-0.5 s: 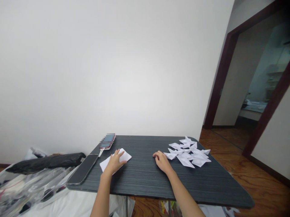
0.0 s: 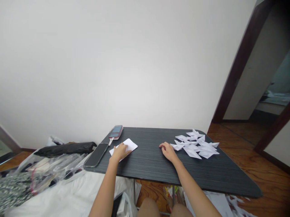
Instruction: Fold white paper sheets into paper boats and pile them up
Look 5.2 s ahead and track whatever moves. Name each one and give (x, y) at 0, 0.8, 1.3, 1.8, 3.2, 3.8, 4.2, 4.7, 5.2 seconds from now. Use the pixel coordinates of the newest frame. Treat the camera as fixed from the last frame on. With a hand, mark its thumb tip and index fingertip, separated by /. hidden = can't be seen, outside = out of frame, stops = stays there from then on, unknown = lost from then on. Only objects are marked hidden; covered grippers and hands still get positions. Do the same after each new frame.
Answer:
white paper sheet: (124, 148) (124, 149) (124, 147) (124, 148) (159, 131) (155, 134) (157, 136) (157, 140) (159, 142)
left hand: (131, 151)/(129, 146) (134, 149)/(129, 142) (133, 148)/(127, 140) (127, 143)/(130, 142) unknown
right hand: (163, 147)/(159, 148) (156, 148)/(153, 148) (136, 147)/(135, 145) (140, 145)/(138, 143) (161, 137)/(160, 135) (162, 137)/(160, 137) (162, 136)/(163, 135) (160, 136)/(159, 136) (161, 136)/(160, 137)

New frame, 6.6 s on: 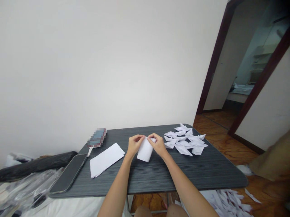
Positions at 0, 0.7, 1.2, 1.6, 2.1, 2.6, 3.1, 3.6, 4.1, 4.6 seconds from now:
white paper sheet: (145, 149) (145, 145) (143, 142) (141, 139) (141, 141) (139, 143) (145, 142) (148, 138) (147, 141) (148, 141)
left hand: (144, 138)/(145, 137) (141, 135)/(141, 135) (136, 134)/(136, 134) (132, 134)/(132, 134) (145, 141)/(149, 139) (131, 135)/(132, 136) (142, 140)/(146, 139) (142, 137)/(143, 137) (141, 138)/(143, 137) (144, 137)/(147, 140)
right hand: (149, 138)/(148, 138) (150, 137)/(148, 139) (147, 140)/(146, 145) (148, 140)/(147, 143) (149, 140)/(146, 141) (149, 140)/(146, 142) (150, 138)/(148, 138) (150, 137)/(148, 136) (151, 139)/(148, 135) (153, 140)/(150, 138)

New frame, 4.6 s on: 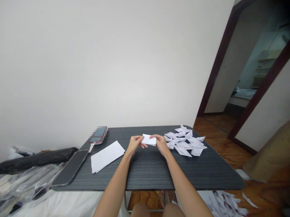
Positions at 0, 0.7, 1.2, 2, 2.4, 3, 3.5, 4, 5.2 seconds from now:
white paper sheet: (149, 140) (149, 140) (151, 148) (148, 150) (147, 144) (144, 140) (149, 139) (147, 139) (149, 142)
left hand: (144, 136)/(147, 139) (146, 138)/(148, 138) (149, 143)/(151, 145) (147, 142)/(146, 149) (144, 136)/(144, 144) (141, 134)/(142, 139) (146, 143)/(148, 137) (145, 138)/(145, 139) (146, 140)/(146, 133)
right hand: (153, 139)/(151, 138) (154, 140)/(152, 141) (150, 140)/(148, 141) (148, 142)/(146, 145) (149, 138)/(149, 142) (150, 137)/(151, 132) (153, 136)/(150, 136) (148, 139)/(147, 137) (149, 140)/(153, 133)

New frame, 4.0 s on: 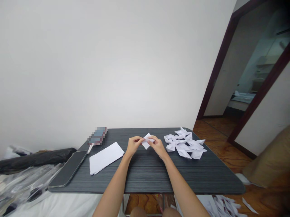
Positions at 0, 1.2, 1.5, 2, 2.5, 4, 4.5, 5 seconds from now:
white paper sheet: (147, 141) (149, 144) (148, 145) (147, 141) (148, 145) stops
left hand: (144, 139)/(145, 141) (146, 142)/(146, 135) (147, 143)/(146, 135) (140, 143)/(145, 139) (145, 144)/(145, 149) (145, 144)/(146, 146) (144, 146)/(145, 148) (144, 143)/(147, 143)
right hand: (148, 141)/(147, 139) (149, 142)/(153, 135) (149, 144)/(153, 133) (151, 141)/(150, 141) (149, 142)/(148, 140) (149, 142)/(147, 145) (148, 144)/(148, 144) (150, 140)/(149, 142)

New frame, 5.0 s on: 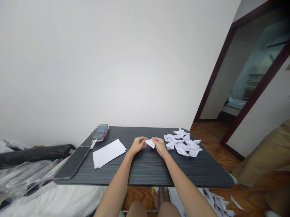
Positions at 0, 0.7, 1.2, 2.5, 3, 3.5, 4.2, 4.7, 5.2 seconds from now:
left hand: (146, 140)/(149, 140) (146, 138)/(147, 138) (147, 138)/(147, 138) (148, 145)/(148, 144) (149, 148)/(150, 146) (149, 146)/(150, 145) (143, 143)/(145, 142) (145, 144)/(146, 146) (147, 143)/(145, 144)
right hand: (152, 138)/(150, 140) (150, 140)/(149, 139) (150, 140)/(149, 139) (149, 144)/(147, 144) (151, 146)/(147, 145) (150, 146)/(146, 145) (153, 144)/(150, 142) (153, 147)/(149, 146) (152, 145)/(151, 145)

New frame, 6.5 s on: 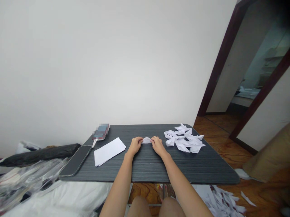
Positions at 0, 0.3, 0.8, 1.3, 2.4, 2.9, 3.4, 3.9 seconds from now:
left hand: (143, 141)/(145, 141) (142, 141)/(144, 140) (139, 141)/(143, 141) (144, 143)/(143, 141) (144, 136)/(144, 134) (142, 137)/(144, 136) (143, 138)/(144, 137) (142, 138)/(143, 135)
right hand: (151, 141)/(150, 143) (151, 141)/(150, 140) (154, 140)/(152, 140) (156, 141)/(152, 140) (151, 137)/(150, 136) (153, 137)/(156, 127) (156, 136)/(153, 134) (155, 139)/(153, 135)

